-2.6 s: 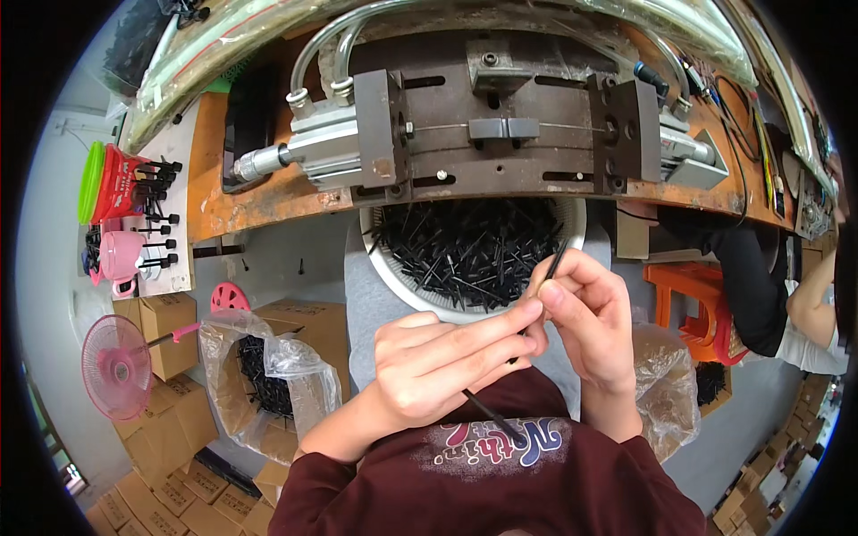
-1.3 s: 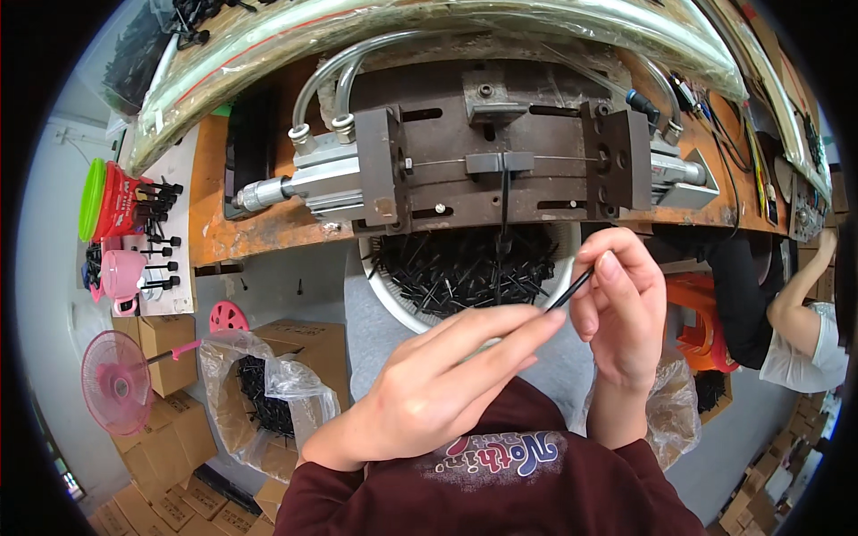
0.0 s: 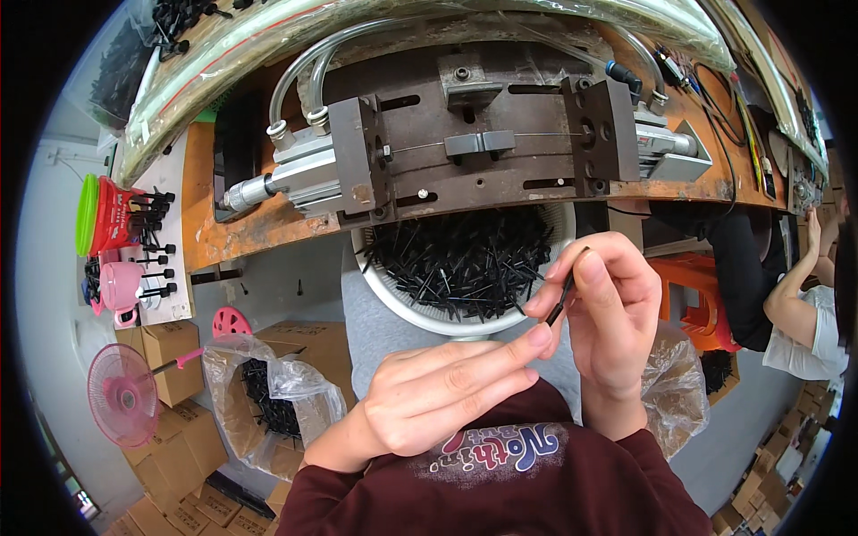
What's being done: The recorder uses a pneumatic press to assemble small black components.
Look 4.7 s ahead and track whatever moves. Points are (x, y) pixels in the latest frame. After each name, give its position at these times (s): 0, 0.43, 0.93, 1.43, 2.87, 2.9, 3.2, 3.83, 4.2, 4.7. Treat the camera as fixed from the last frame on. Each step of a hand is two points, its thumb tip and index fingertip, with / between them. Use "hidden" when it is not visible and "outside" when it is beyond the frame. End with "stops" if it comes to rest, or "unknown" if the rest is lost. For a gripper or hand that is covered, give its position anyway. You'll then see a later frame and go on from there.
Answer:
black plastic applicator wand: (560, 300) (551, 300) (523, 229) (482, 138) hidden hidden hidden hidden hidden hidden
bunch of black plastic wands: hidden hidden hidden hidden outside outside hidden (565, 128) (546, 197) (640, 235)
black plastic applicator wand: hidden hidden hidden hidden hidden hidden hidden hidden (506, 153) (478, 145)
left hand: (511, 385)/(523, 365) (510, 389)/(518, 363) (510, 333)/(513, 298) (496, 224)/(495, 198) (486, 357)/(497, 310) (483, 357)/(494, 311) (475, 352)/(485, 320) (522, 226)/(528, 174) (532, 244)/(544, 199) (493, 237)/(494, 207)
right hand: (589, 259)/(552, 267) (568, 273)/(543, 278) (539, 283)/(527, 272) (567, 275)/(560, 265) outside outside unknown

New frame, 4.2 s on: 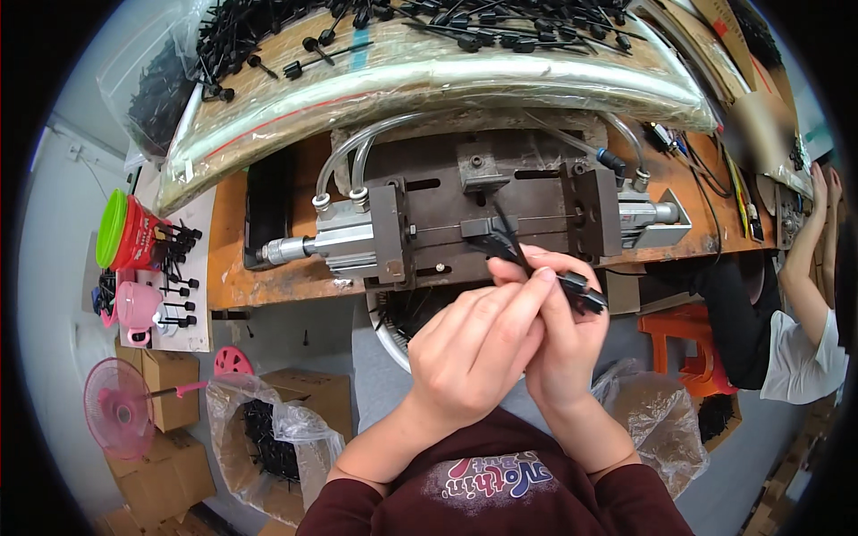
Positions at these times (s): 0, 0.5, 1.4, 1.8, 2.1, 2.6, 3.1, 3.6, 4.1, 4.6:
bunch of black plastic wands: (543, 272) (620, 298) (590, 305) (627, 288) (622, 322) (580, 336) (595, 307) (541, 278) (495, 235) (477, 236)
black plastic applicator wand: (512, 239) (489, 227) (494, 249) hidden hidden hidden hidden hidden hidden hidden
black plastic applicator wand: hidden hidden hidden hidden hidden (560, 293) (494, 221) (492, 220) hidden hidden
left hand: (531, 310)/(540, 276) (498, 304)/(500, 279) (526, 388)/(538, 350) (491, 301)/(491, 286) (499, 296)/(499, 272) (540, 366)/(544, 325) (498, 300)/(501, 272) (494, 302)/(496, 276) (496, 391)/(496, 357) (480, 386)/(481, 361)
right hand: (541, 277)/(535, 256) (602, 295)/(617, 278) (586, 308)/(581, 297) (618, 292)/(624, 265) (584, 309)/(610, 299) (552, 317)/(558, 305) (549, 350)/(606, 287) (535, 332)/(541, 309) (508, 296)/(508, 277) (510, 176)/(523, 142)

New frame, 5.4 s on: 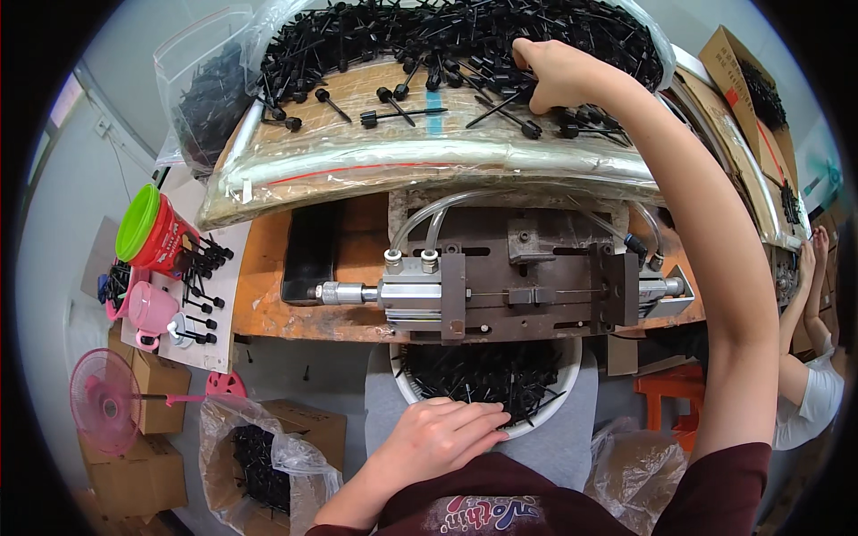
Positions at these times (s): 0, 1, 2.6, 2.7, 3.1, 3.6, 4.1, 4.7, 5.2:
bunch of black plastic wands: (517, 80) (515, 69) (616, 331) (623, 335) (649, 356) (654, 365) (599, 397) (637, 389) (612, 388)
black plastic applicator wand: hidden hidden (538, 348) (533, 343) (532, 297) (533, 292) (532, 315) hidden hidden
black plastic applicator wand: hidden hidden hidden hidden hidden hidden (561, 354) (532, 292) (532, 307)
left hand: (501, 437)/(502, 420) (507, 453)/(504, 416) (523, 404)/(540, 380) (522, 400)/(534, 375) (533, 363)/(536, 341) (537, 356)/(534, 335) (576, 418)/(575, 367) (531, 361)/(533, 338) (565, 424)/(571, 376)
right hand: (541, 108)/(524, 64) (527, 97)/(526, 75) (591, 337)/(581, 326) (603, 336)/(594, 321) (645, 359)/(657, 326) (637, 374)/(667, 351) (565, 406)/(575, 392) (604, 379)/(623, 361) (597, 374)/(605, 361)

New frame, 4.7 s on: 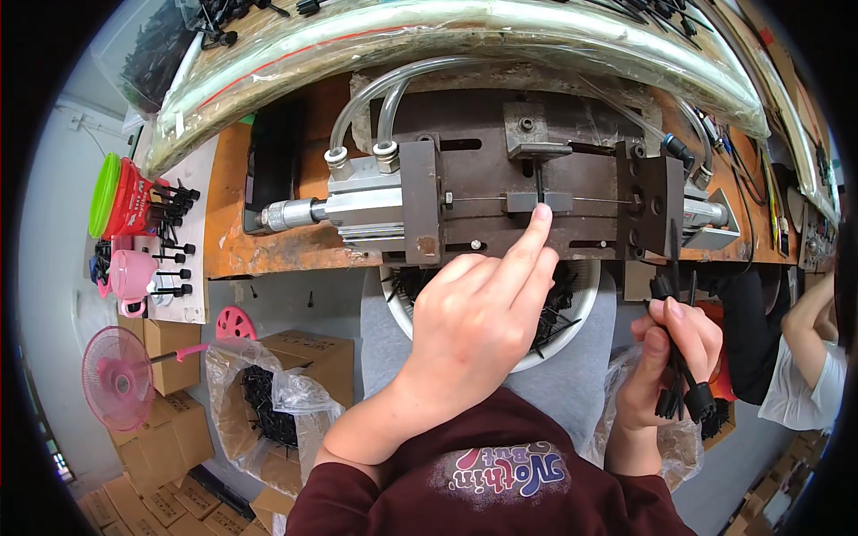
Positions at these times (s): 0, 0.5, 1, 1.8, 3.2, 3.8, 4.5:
bunch of black plastic wands: (674, 348) (643, 341) (686, 308) (650, 295) (624, 311) (685, 327) (591, 270)
black plastic applicator wand: (540, 198) (541, 219) hidden hidden hidden hidden hidden
black plastic applicator wand: hidden hidden (542, 209) (543, 241) hidden hidden hidden
black plastic applicator wand: hidden hidden hidden hidden hidden (540, 199) (546, 255)
left hand: (540, 291)/(543, 261) (580, 385)/(594, 323) (539, 302)/(545, 273) (561, 364)/(600, 335) (583, 342)/(593, 307) (538, 288)/(543, 261) (522, 346)/(532, 319)
right hand: (633, 326)/(662, 308) (626, 317)/(639, 305) (668, 299)/(688, 279) (641, 291)/(624, 279) (633, 319)/(613, 250) (704, 396)/(689, 252) (568, 328)/(589, 308)

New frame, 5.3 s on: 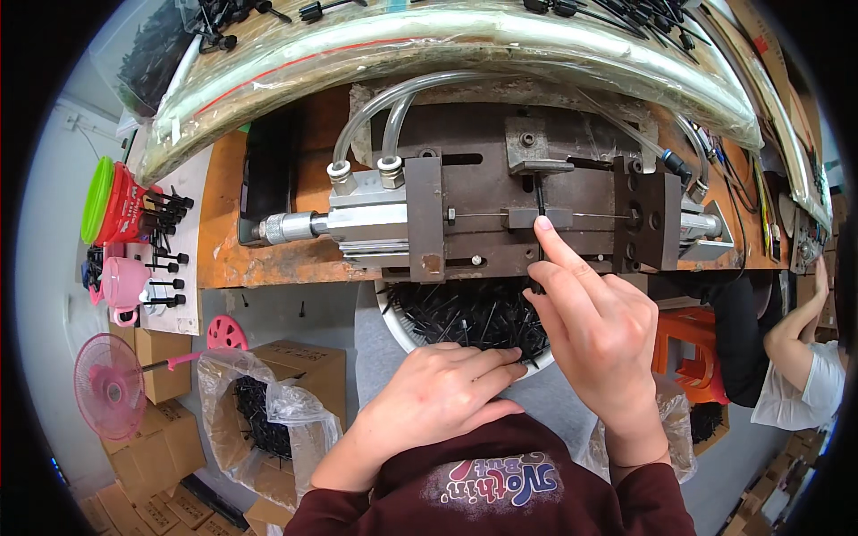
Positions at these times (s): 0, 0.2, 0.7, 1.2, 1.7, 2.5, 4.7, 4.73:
bunch of black plastic wands: hidden hidden hidden outside outside outside (643, 313) (640, 316)
left hand: (515, 406)/(516, 372) (513, 406)/(514, 372) (505, 405)/(503, 372) (491, 401)/(490, 371) (494, 400)/(491, 372) (504, 403)/(512, 359) (547, 336)/(574, 292) (556, 353)/(590, 306)
right hand: (551, 297)/(551, 280) (546, 298)/(550, 281) (561, 75)/(574, 22) outside (542, 9)/outside outside (644, 294)/(635, 296) (641, 295)/(631, 297)

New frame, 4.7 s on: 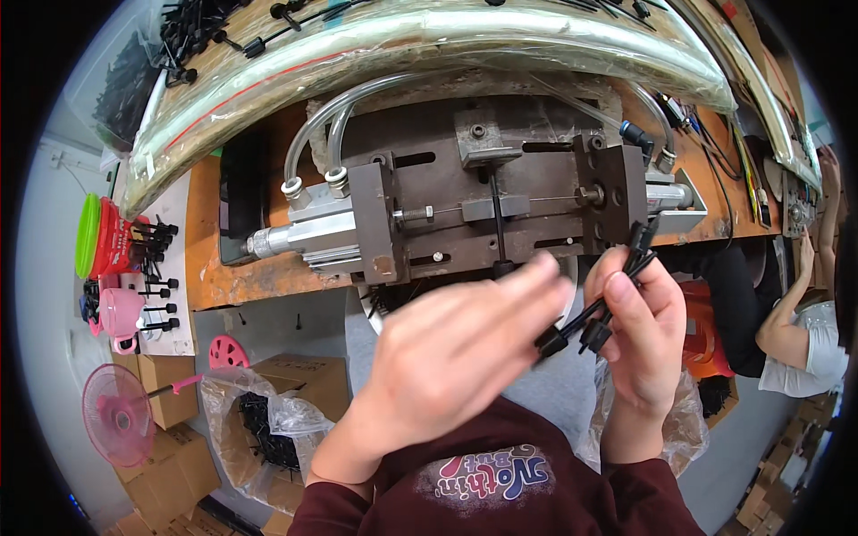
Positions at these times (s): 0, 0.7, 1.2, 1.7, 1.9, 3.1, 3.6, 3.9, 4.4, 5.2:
bunch of black plastic wands: (611, 297) (644, 276) (633, 305) (656, 275) (664, 271) (628, 265) (664, 257) (684, 276) (539, 245) (497, 225)
black plastic applicator wand: hidden hidden hidden hidden hidden (454, 335) (500, 214) (500, 200) (502, 248) hidden
black plastic applicator wand: hidden hidden hidden hidden hidden (558, 326) (523, 377) (544, 344) (501, 403) (477, 341)
left hand: (528, 342)/(555, 292) (508, 304)/(509, 277) (522, 306)/(530, 270) (508, 315)/(513, 284) (509, 295)/(509, 267) (523, 398)/(503, 291) (498, 307)/(511, 278) (500, 292)/(505, 264) (494, 347)/(498, 318) (476, 357)/(510, 351)
right hand: (609, 276)/(600, 279) (645, 280)/(642, 256) (625, 295)/(631, 287) (666, 273)/(661, 247) (673, 289)/(684, 254) (563, 297)/(567, 276) (622, 306)/(666, 243) (639, 308)/(704, 260) (549, 300)/(551, 275) (503, 317)/(503, 294)

